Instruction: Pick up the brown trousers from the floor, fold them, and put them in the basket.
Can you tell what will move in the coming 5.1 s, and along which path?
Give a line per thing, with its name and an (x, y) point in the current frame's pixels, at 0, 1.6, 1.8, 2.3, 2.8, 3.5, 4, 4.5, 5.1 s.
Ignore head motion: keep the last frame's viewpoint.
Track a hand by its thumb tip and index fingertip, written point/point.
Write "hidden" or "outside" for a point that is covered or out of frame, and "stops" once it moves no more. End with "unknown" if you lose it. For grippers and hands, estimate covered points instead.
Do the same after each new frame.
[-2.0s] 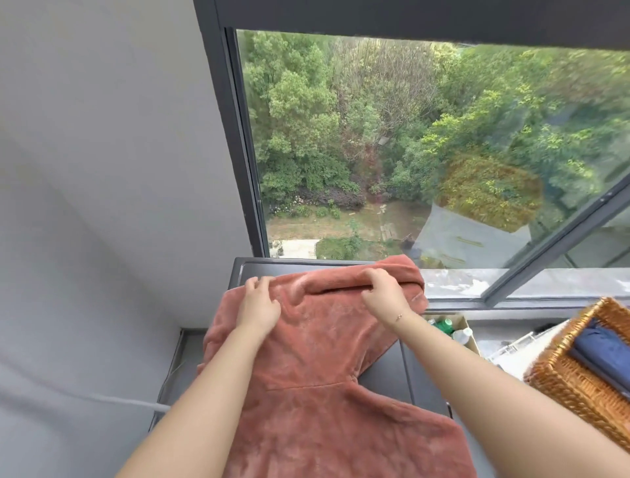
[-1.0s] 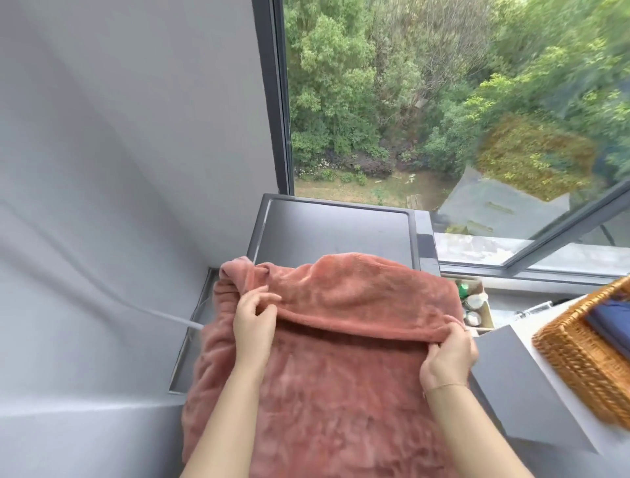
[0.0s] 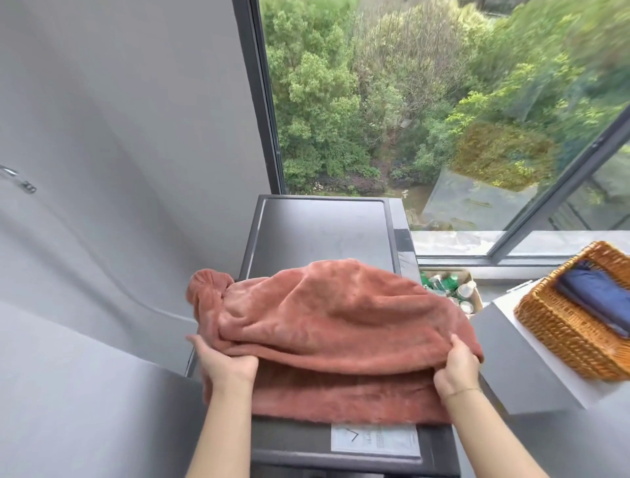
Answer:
reddish-brown fleece trousers: (340, 340) (308, 349) (332, 348) (322, 351) (323, 350) (337, 350) (353, 356) (354, 355) (349, 352)
left hand: (199, 316)/(221, 297) (181, 329)/(187, 310) (205, 352)/(195, 348) (198, 366)/(198, 356) (198, 375)/(200, 370) (357, 347)/(351, 313) (429, 351)/(417, 320) (386, 305)/(389, 293) (390, 289)/(360, 300)
right hand: (449, 332)/(450, 332) (376, 372)/(377, 381) (376, 373)/(376, 380) (386, 361)/(388, 361) (420, 362)/(413, 357) (491, 414)/(479, 407) (499, 395)/(500, 396) (475, 373)/(483, 369) (403, 349)/(401, 323)

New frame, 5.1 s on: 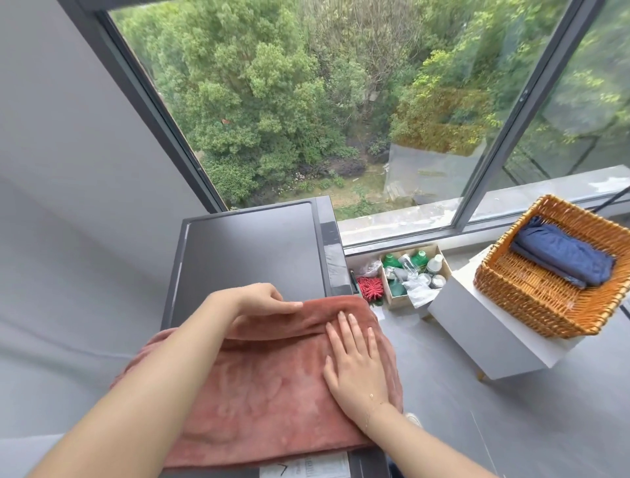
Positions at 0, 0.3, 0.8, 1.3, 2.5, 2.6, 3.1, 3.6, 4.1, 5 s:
reddish-brown fleece trousers: (271, 379) (269, 380) (268, 373) (274, 380) (356, 355) (374, 345) (310, 346) (265, 379) (259, 370) (260, 376)
left hand: (304, 305)/(278, 320) (285, 325)/(284, 322) (286, 300)/(282, 286) (280, 297)/(278, 308) (383, 310)/(375, 291) (388, 291)/(394, 278) (249, 297)/(265, 287) (210, 334)/(222, 326) (175, 334)/(208, 334) (218, 363)/(216, 361)
right hand: (330, 362)/(330, 332) (329, 362)/(329, 330) (330, 356)/(330, 323) (366, 339)/(365, 326) (513, 287)/(497, 276) (524, 263)/(513, 250) (320, 321)/(328, 318) (285, 366)/(285, 361) (329, 266)/(323, 261) (335, 368)/(305, 358)

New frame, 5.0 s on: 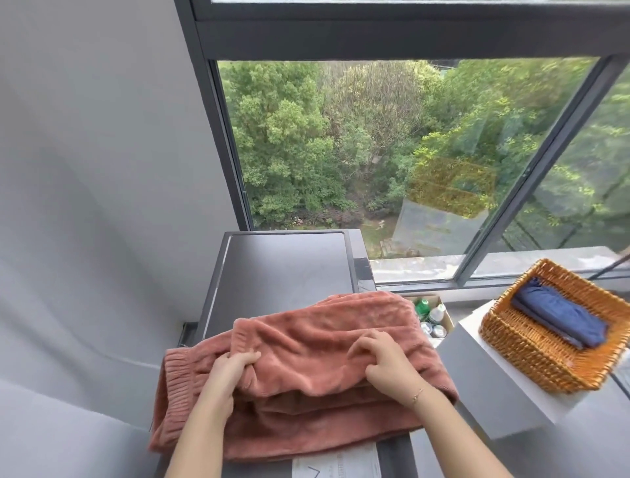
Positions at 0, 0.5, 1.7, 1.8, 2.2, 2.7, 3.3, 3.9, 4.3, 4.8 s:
reddish-brown fleece trousers: (305, 375) (325, 367) (295, 373) (276, 373) (292, 382) (299, 377) (328, 372) (338, 378) (341, 376) (309, 373)
left hand: (266, 357)/(260, 358) (301, 286)/(305, 298) (204, 308)/(207, 307) (176, 317)/(186, 317) (193, 364)/(192, 369) (281, 343)/(285, 320) (367, 277)/(366, 282) (401, 298)/(397, 303) (390, 283)/(389, 283) (313, 313)/(307, 317)
right hand: (378, 373)/(349, 361) (467, 385)/(466, 376) (407, 392)/(417, 349) (381, 388)/(389, 347) (360, 363)/(374, 333) (394, 403)/(392, 380) (410, 402)/(414, 412) (435, 417)/(426, 384) (458, 424)/(441, 395) (349, 411)/(344, 415)

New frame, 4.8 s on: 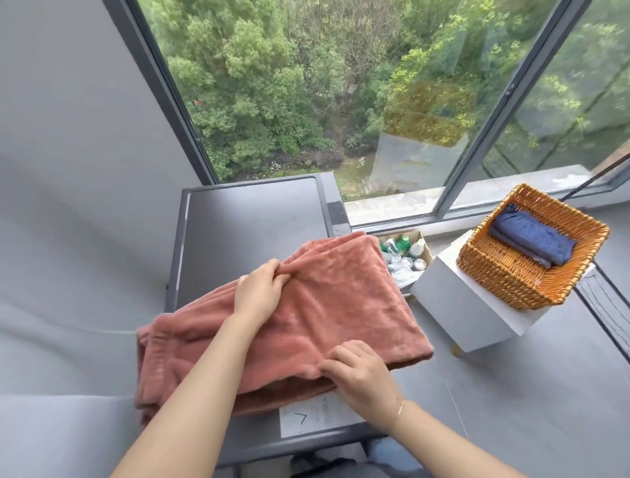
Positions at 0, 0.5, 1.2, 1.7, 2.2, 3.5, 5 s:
reddish-brown fleece trousers: (285, 330) (288, 331) (348, 295) (278, 308) (260, 333) (482, 282) (550, 230)
left hand: (286, 269)/(280, 274) (312, 301)/(297, 279) (326, 289)/(331, 270) (192, 306)/(240, 302) (228, 319)/(227, 318) (418, 259)/(416, 267) (522, 252)/(508, 259)
right hand: (328, 361)/(324, 366) (394, 297)/(403, 286) (417, 253)/(405, 252) (269, 317)/(256, 286) (295, 293)/(289, 274) (499, 267)/(481, 258) (539, 231)/(526, 231)

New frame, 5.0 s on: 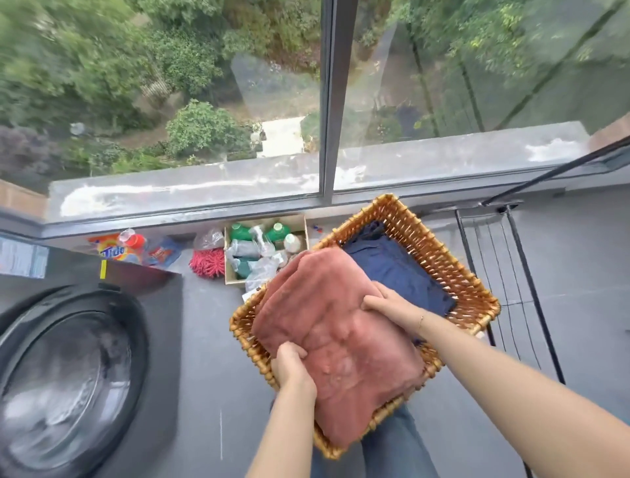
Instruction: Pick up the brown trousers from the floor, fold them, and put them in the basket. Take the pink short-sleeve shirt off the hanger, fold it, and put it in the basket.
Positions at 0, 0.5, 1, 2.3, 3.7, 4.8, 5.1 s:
reddish-brown fleece trousers: (337, 340) (338, 329) (354, 346) (336, 342) (382, 452) hidden hidden
left hand: (307, 350)/(302, 345) (311, 344)/(269, 335) (352, 277)/(350, 274) (334, 382)/(336, 306) outside/(533, 463) unknown
right hand: (360, 307)/(353, 295) (353, 313)/(351, 293) (363, 303)/(362, 302) (372, 351)/(383, 303) outside unknown

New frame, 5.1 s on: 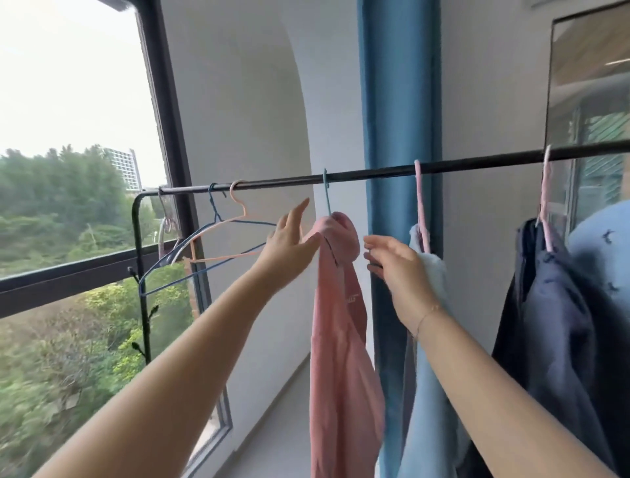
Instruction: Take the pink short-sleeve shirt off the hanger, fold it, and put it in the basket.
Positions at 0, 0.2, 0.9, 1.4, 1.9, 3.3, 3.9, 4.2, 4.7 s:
pink short-sleeve shirt: (343, 355) (340, 338) (319, 328) (308, 361) (289, 398) outside hidden hidden hidden
teal plastic hanger: (329, 205) (329, 205) (313, 216) (289, 238) (286, 216) hidden hidden hidden hidden
left hand: (318, 233)/(309, 202) (330, 234)/(322, 211) (287, 267)/(275, 267) (248, 309)/(248, 290) (272, 303)/(275, 292) outside unknown
right hand: (373, 250)/(361, 239) (372, 238)/(359, 228) (307, 221)/(306, 226) (300, 214)/(305, 217) (323, 273)/(314, 264) outside unknown

